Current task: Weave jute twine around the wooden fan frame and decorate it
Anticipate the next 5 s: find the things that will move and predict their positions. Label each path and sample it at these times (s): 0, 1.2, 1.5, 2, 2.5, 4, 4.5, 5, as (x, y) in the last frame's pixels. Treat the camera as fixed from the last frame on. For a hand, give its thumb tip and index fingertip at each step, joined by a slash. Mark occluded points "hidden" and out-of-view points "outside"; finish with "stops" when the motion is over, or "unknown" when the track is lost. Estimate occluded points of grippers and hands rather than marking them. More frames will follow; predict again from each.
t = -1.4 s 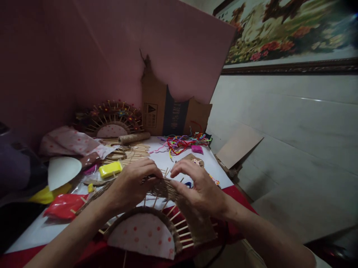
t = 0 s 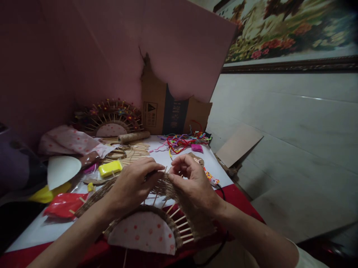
woven jute fan with polka-dot center: (148, 205) (150, 205) (150, 205) (149, 205) (148, 205) (148, 204) (145, 183) (141, 172)
left hand: (161, 173)/(164, 175) (160, 171)/(160, 176) (160, 170)/(160, 176) (152, 167)/(160, 167) (157, 168)/(161, 170) (157, 167)/(155, 174) (140, 152)/(138, 159) (126, 142)/(127, 151)
right hand: (172, 174)/(173, 166) (166, 173)/(166, 177) (167, 173)/(166, 177) (168, 173)/(168, 178) (168, 174)/(167, 177) (172, 157)/(169, 169) (193, 167)/(186, 165) (165, 171)/(164, 168)

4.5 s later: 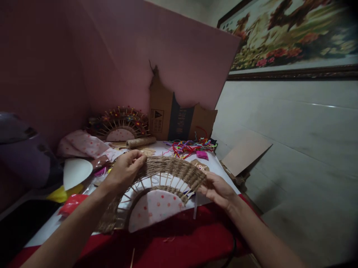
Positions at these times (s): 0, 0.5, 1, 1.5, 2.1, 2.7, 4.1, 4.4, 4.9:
woven jute fan with polka-dot center: (152, 188) (149, 177) (154, 193) (156, 193) (156, 194) (156, 193) (142, 173) (140, 176) (140, 189)
floral-patterned hot glue gun: (203, 169) (203, 169) (203, 169) (203, 169) (203, 169) (203, 169) (203, 175) (206, 172) (239, 158)
left hand: (148, 157)/(146, 164) (136, 147)/(136, 155) (144, 159)/(147, 157) (148, 168)/(149, 158) (146, 162)/(146, 155) (146, 167)/(147, 155) (146, 152)/(144, 151) (145, 154)/(146, 153) (152, 165)/(152, 166)
right hand: (199, 174)/(192, 172) (171, 177)/(171, 174) (176, 184)/(176, 180) (177, 187)/(176, 182) (178, 188)/(176, 183) (178, 187)/(177, 183) (204, 184)/(204, 176) (208, 181)/(208, 175) (238, 159)/(232, 158)

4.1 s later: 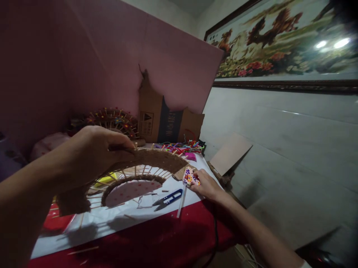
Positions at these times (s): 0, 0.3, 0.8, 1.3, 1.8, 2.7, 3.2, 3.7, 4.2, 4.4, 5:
woven jute fan with polka-dot center: (129, 178) (127, 181) (127, 194) (138, 203) (135, 200) (137, 200) (136, 199) (137, 200) (134, 199) (135, 202) (141, 209)
floral-patterned hot glue gun: (191, 177) (194, 174) (222, 160) (197, 178) (191, 179) (189, 181) (187, 182) (188, 181) (194, 164) (195, 161) (185, 165)
left hand: (133, 156)/(132, 155) (132, 158)/(133, 158) (139, 170)/(140, 170) (154, 180)/(149, 182) (159, 179)/(159, 182) (160, 179)/(161, 182) (160, 180)/(161, 182) (158, 179)/(157, 183) (147, 172)/(151, 178) (143, 172)/(149, 179) (154, 177)/(158, 184)
right hand: (192, 185)/(192, 177) (195, 182)/(195, 177) (220, 161)/(215, 160) (198, 195)/(200, 203) (189, 194)/(190, 202) (187, 196)/(193, 210) (186, 197)/(184, 203) (188, 196)/(188, 204) unknown

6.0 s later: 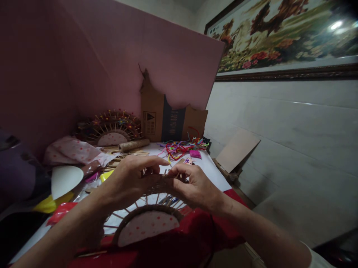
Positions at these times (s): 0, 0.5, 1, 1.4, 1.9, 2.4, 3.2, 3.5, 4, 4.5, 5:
woven jute fan with polka-dot center: (146, 206) (146, 206) (144, 206) (143, 207) (142, 207) (141, 208) (140, 208) (141, 206) (145, 187) (150, 169) (149, 168)
left hand: (161, 174)/(169, 168) (163, 174)/(170, 171) (164, 176)/(169, 173) (161, 174)/(166, 173) (157, 172)/(165, 168) (155, 173)/(159, 175) (154, 171)/(157, 175) (159, 171)/(157, 177) (153, 152)/(147, 158) (132, 136)/(136, 145) (129, 164)/(128, 169)
right hand: (171, 179)/(169, 184) (170, 179)/(169, 182) (170, 177)/(169, 183) (169, 176)/(169, 183) (168, 176)/(168, 183) (165, 175)/(166, 183) (164, 173)/(164, 182) (166, 167)/(167, 178) (204, 158)/(183, 168) (177, 165)/(173, 165) (171, 161)/(169, 161)

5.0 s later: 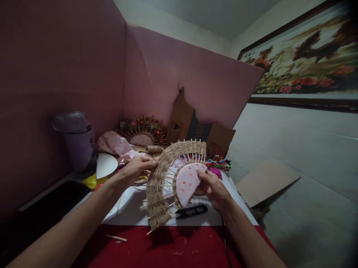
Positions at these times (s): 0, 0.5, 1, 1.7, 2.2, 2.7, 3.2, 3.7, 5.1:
woven jute fan with polka-dot center: (174, 172) (172, 180) (174, 181) (174, 181) (174, 184) (174, 181) (178, 176) stops
left hand: (159, 163)/(157, 168) (159, 162)/(168, 169) (158, 161)/(170, 176) (156, 160)/(168, 168) (160, 166)/(166, 174) (159, 165)/(161, 160) (169, 181)/(171, 172) (168, 182)/(174, 173) (164, 179)/(171, 172)
right hand: (197, 171)/(193, 170) (196, 177)/(191, 176) (197, 179)/(192, 179) (197, 179)/(193, 179) (196, 181)/(192, 179) (197, 179)/(192, 178) (201, 176)/(196, 175) stops

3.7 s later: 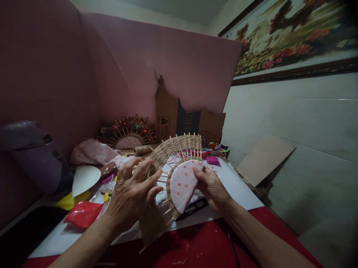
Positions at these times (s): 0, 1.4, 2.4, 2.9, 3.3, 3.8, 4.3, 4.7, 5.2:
woven jute fan with polka-dot center: (168, 173) (167, 173) (166, 177) (171, 170) (171, 168) (200, 144) (163, 146) (156, 153) (161, 163)
left hand: (156, 184)/(161, 172) (149, 182)/(157, 172) (151, 178)/(155, 168) (140, 172)/(146, 168) (152, 185)/(163, 188) (149, 180)/(156, 169) (160, 185)/(168, 175) (146, 175)/(153, 170) (145, 184)/(154, 180)
right hand: (194, 168)/(190, 167) (194, 169)/(188, 169) (192, 172)/(188, 171) (198, 166)/(195, 167) (198, 168)/(195, 167) (219, 161)/(220, 156) (173, 186)/(158, 176) (181, 195)/(183, 192) (182, 181)/(175, 189)

